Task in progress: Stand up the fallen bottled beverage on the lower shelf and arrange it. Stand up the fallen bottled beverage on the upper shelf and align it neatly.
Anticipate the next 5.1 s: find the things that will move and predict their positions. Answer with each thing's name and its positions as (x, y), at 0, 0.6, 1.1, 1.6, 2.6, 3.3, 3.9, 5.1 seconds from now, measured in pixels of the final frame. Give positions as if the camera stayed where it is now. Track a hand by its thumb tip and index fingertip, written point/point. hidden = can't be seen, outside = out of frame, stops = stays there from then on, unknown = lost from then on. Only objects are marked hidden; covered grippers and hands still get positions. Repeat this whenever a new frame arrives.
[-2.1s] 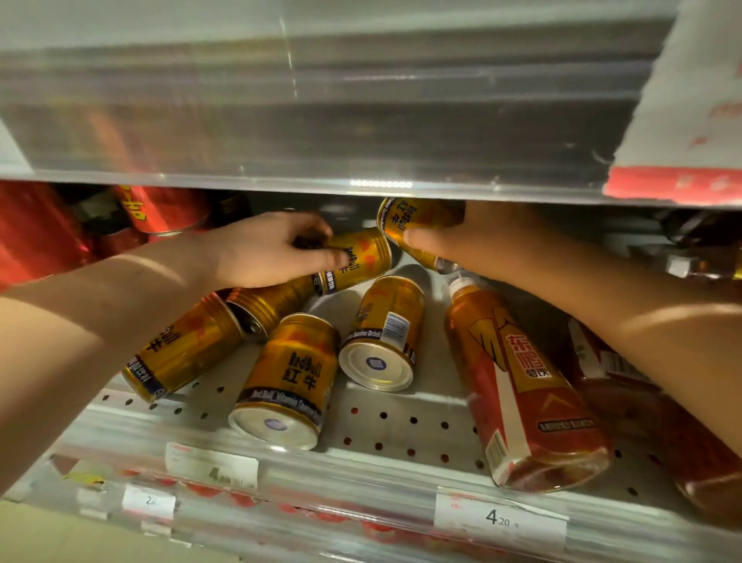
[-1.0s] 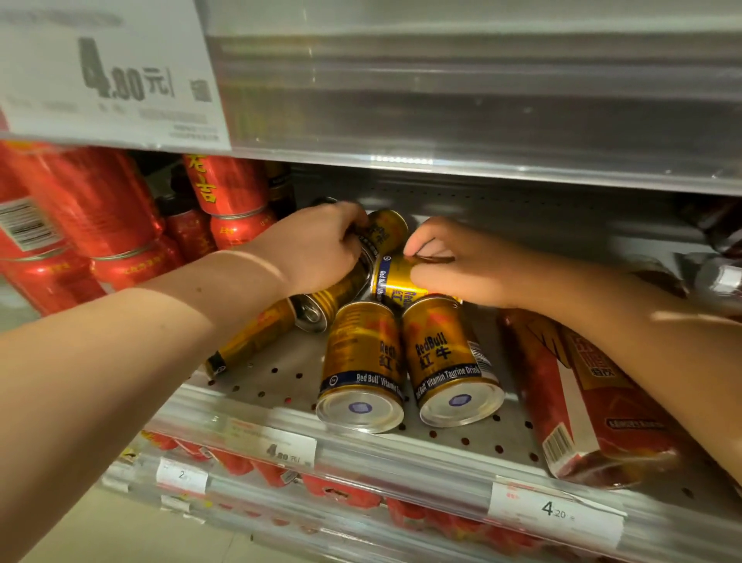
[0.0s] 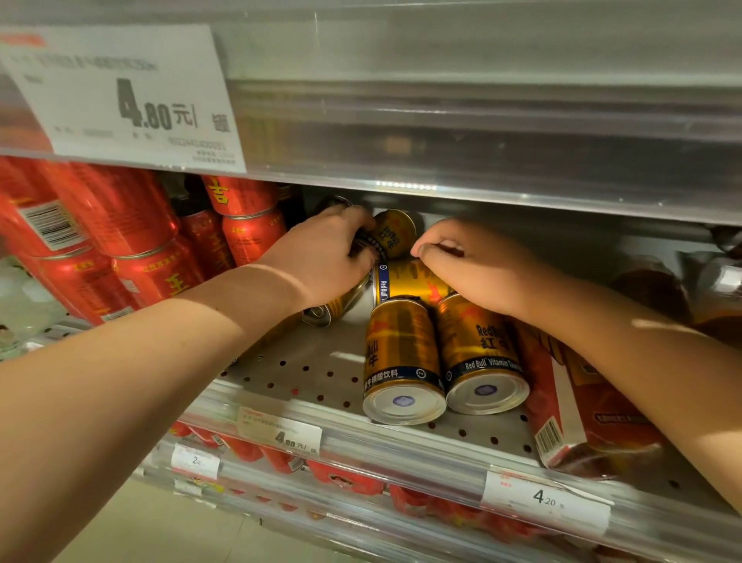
gold Red Bull can: (402, 360) (402, 360) (408, 377) (381, 379) (328, 351) (334, 363) hidden hidden
gold Red Bull can: (478, 354) (478, 354) (472, 351) (458, 347) (423, 348) (432, 360) hidden hidden
left hand: (370, 247)/(375, 217) (372, 263)/(361, 237) (410, 413)/(397, 332) (387, 403)/(388, 349) (314, 377)/(325, 302) (366, 364)/(366, 320) unknown
right hand: (422, 247)/(406, 250) (459, 252)/(461, 269) (454, 396)/(451, 317) (443, 374)/(432, 322) (422, 368)/(427, 320) (457, 382)/(457, 385) unknown

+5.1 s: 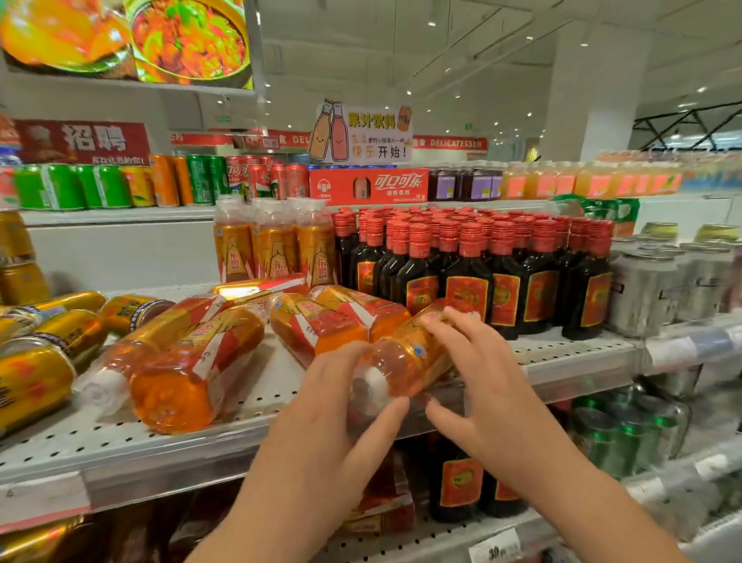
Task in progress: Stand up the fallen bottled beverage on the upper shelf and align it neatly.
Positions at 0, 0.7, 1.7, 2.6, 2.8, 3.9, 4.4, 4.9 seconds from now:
orange energy drink bottle: (412, 354) (455, 291) stops
orange energy drink bottle: (313, 327) (313, 327) (309, 345) (290, 295) (278, 291) (257, 294) (269, 287) (291, 277)
orange energy drink bottle: (365, 311) (365, 311) (365, 311) (365, 311) (328, 298) (325, 298) (329, 292) (336, 290)
left hand: (414, 412)/(385, 342) (413, 227)/(407, 231) (339, 301)/(285, 319) (322, 315)/(261, 235) (304, 313)/(251, 234) (282, 314)/(244, 271) (295, 307)/(259, 270) (303, 300)/(292, 263)
right hand: (421, 401)/(425, 319) (456, 323)/(462, 285) (442, 326)/(440, 290) (330, 299)/(313, 247) (329, 285)/(322, 249) (302, 307)/(335, 256) (293, 326)/(358, 269) (307, 321)/(364, 275)

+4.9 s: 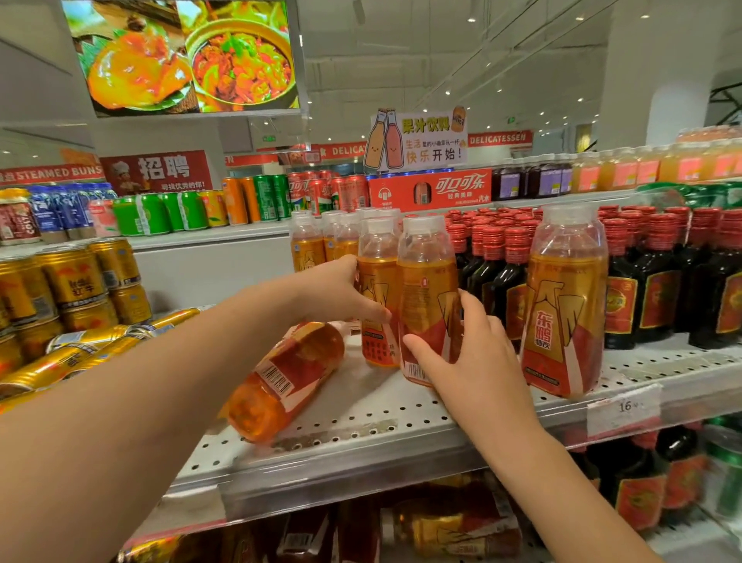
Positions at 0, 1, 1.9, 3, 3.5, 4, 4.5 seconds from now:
orange energy drink bottle: (380, 290) (383, 274) stops
orange energy drink bottle: (429, 302) (415, 291) stops
orange energy drink bottle: hidden (346, 310) (335, 291) (312, 268) (331, 271) (328, 272) (322, 268)
gold Red Bull can: (238, 323) (238, 323) (238, 323) (238, 323) (238, 323) (241, 318) (223, 323)
left hand: (395, 313)/(377, 275) (341, 309)/(336, 287) (318, 302)/(337, 266) (289, 264)/(293, 203) (299, 292)/(305, 287) (281, 304)/(288, 291) (251, 310)/(258, 295)
right hand: (407, 335)/(458, 286) (373, 312)/(388, 267) (318, 334)/(306, 330) (299, 293)/(324, 283) (306, 294)/(342, 280) (318, 277)/(337, 261) (303, 286)/(323, 257)

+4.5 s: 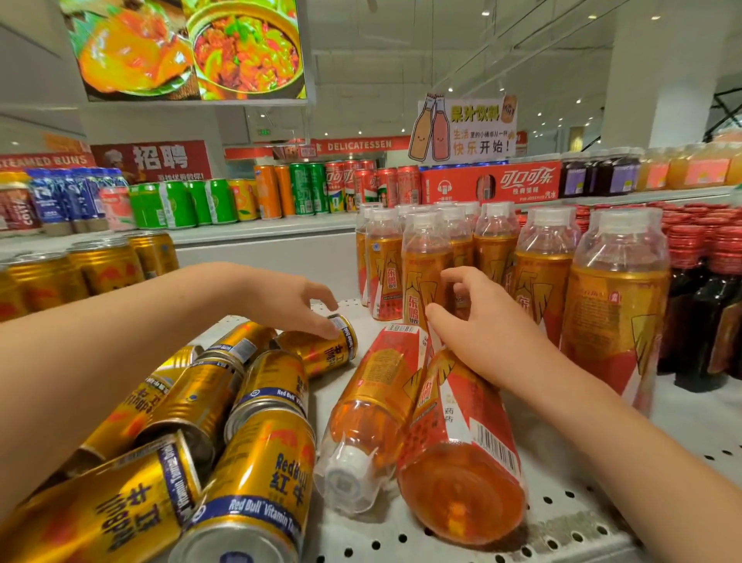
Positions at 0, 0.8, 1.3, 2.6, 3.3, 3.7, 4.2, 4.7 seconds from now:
orange energy drink bottle: (460, 443) (460, 443) (460, 443) (478, 416) (485, 452) (499, 446) (476, 371) (518, 366)
orange energy drink bottle: (373, 409) (373, 409) (373, 409) (371, 419) (372, 413) (373, 412) (382, 417) (397, 412)
gold Red Bull can: (318, 346) (303, 336) (310, 339) stops
left hand: (344, 328)/(339, 307) (320, 322)/(302, 294) (361, 305)/(356, 273) (409, 384)/(361, 354) (423, 380)/(362, 364) (440, 401)/(358, 368) (456, 387)/(383, 366) (455, 378)/(401, 372)
right hand: (426, 300)/(440, 261) (430, 297)/(440, 266) (473, 327)/(448, 301) (496, 452)/(476, 351) (519, 420)/(467, 389) (475, 396)/(501, 422) (484, 393)/(479, 344) (518, 438)/(523, 334)

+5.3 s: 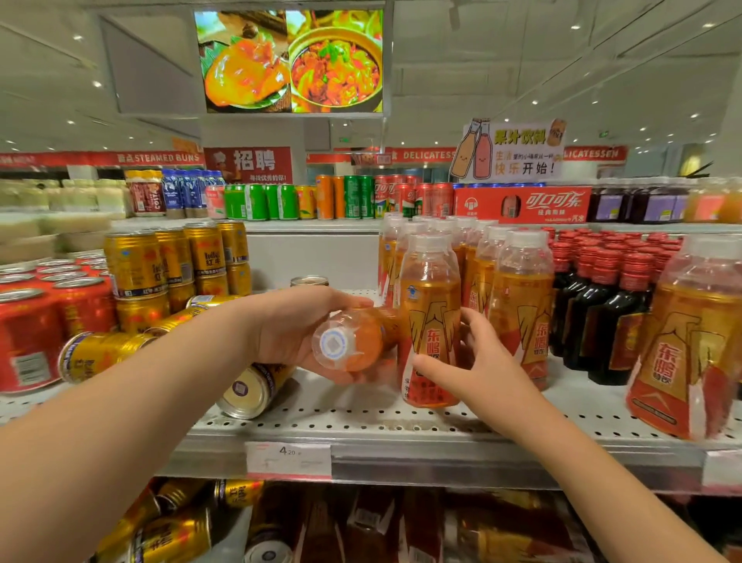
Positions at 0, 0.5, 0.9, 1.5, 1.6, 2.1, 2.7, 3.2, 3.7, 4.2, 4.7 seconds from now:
orange energy drink bottle: (429, 322) (428, 321) (429, 319) (428, 315) (428, 314) (428, 311) (437, 313) (433, 306) (423, 308) (446, 307) (446, 307)
orange energy drink bottle: (357, 338) (363, 321) (365, 305) (371, 298) (376, 298) (379, 301) (399, 294) (352, 266) stops
left hand: (367, 312)/(378, 328) (357, 303)/(379, 317) (345, 316)/(364, 306) (388, 299)/(374, 286) (392, 288)/(376, 280) (383, 300)/(365, 286) (409, 307)/(390, 297) (403, 299)/(415, 298) (441, 330)/(414, 305) (446, 312)/(445, 306) (555, 327)/(503, 286)

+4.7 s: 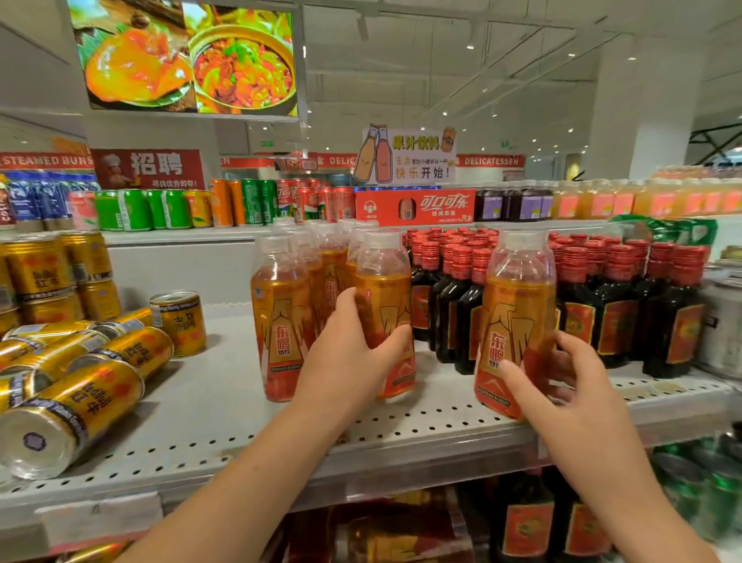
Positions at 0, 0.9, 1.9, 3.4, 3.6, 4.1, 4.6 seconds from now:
orange energy drink bottle: (516, 325) (407, 318) (359, 291) (360, 276) (354, 256) stops
orange energy drink bottle: (357, 267) (357, 267) (357, 267) (357, 267) (353, 273) (343, 287) (342, 283)
orange energy drink bottle: (384, 313) (336, 326) (291, 315) (293, 312) (326, 309) (388, 311) (418, 306)
orange energy drink bottle: (282, 319) (282, 319) (227, 318) (223, 300) stops
left hand: (409, 325)/(367, 287) (369, 338)/(327, 293) (249, 324)/(221, 290) (311, 317)/(280, 277) (338, 316)/(312, 272) (339, 219)/(345, 202) (349, 224)/(349, 207)
right hand: (503, 361)/(534, 323) (394, 362)/(414, 312) (362, 304)/(384, 276) (336, 306)/(359, 282) (336, 324)/(337, 299) (359, 347)/(404, 298) (391, 343)/(429, 297)

